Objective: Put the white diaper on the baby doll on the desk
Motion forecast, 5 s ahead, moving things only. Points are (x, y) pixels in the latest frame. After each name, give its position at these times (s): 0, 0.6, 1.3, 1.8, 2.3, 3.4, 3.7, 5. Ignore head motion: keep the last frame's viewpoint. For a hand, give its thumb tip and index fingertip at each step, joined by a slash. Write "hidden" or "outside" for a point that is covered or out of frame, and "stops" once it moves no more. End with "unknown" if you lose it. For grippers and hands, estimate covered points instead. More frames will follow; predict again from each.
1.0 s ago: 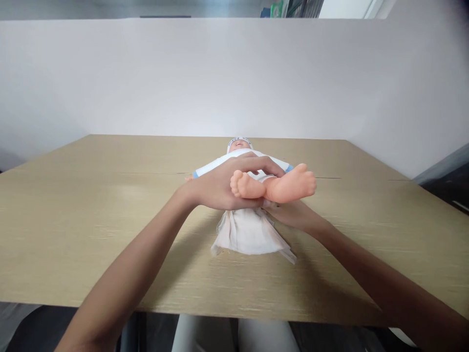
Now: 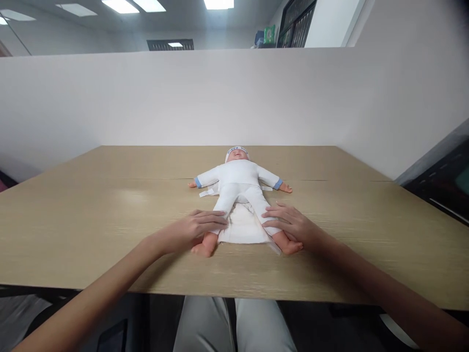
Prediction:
white diaper: (242, 219) (242, 217) (239, 187) (237, 189) (239, 194) (237, 196) (236, 195) (237, 191)
left hand: (209, 236)/(230, 231) (229, 227)/(228, 226) (232, 166)/(226, 173) (226, 169)/(228, 176) (227, 169)/(224, 177) (262, 190)/(258, 183) (261, 191)/(258, 183) (251, 174)/(258, 167)
right hand: (278, 226)/(264, 228) (263, 232)/(255, 225) (247, 168)/(248, 175) (247, 168)/(244, 178) (270, 194)/(274, 193) (267, 194)/(274, 203) (263, 180)/(273, 188) (256, 185)/(250, 177)

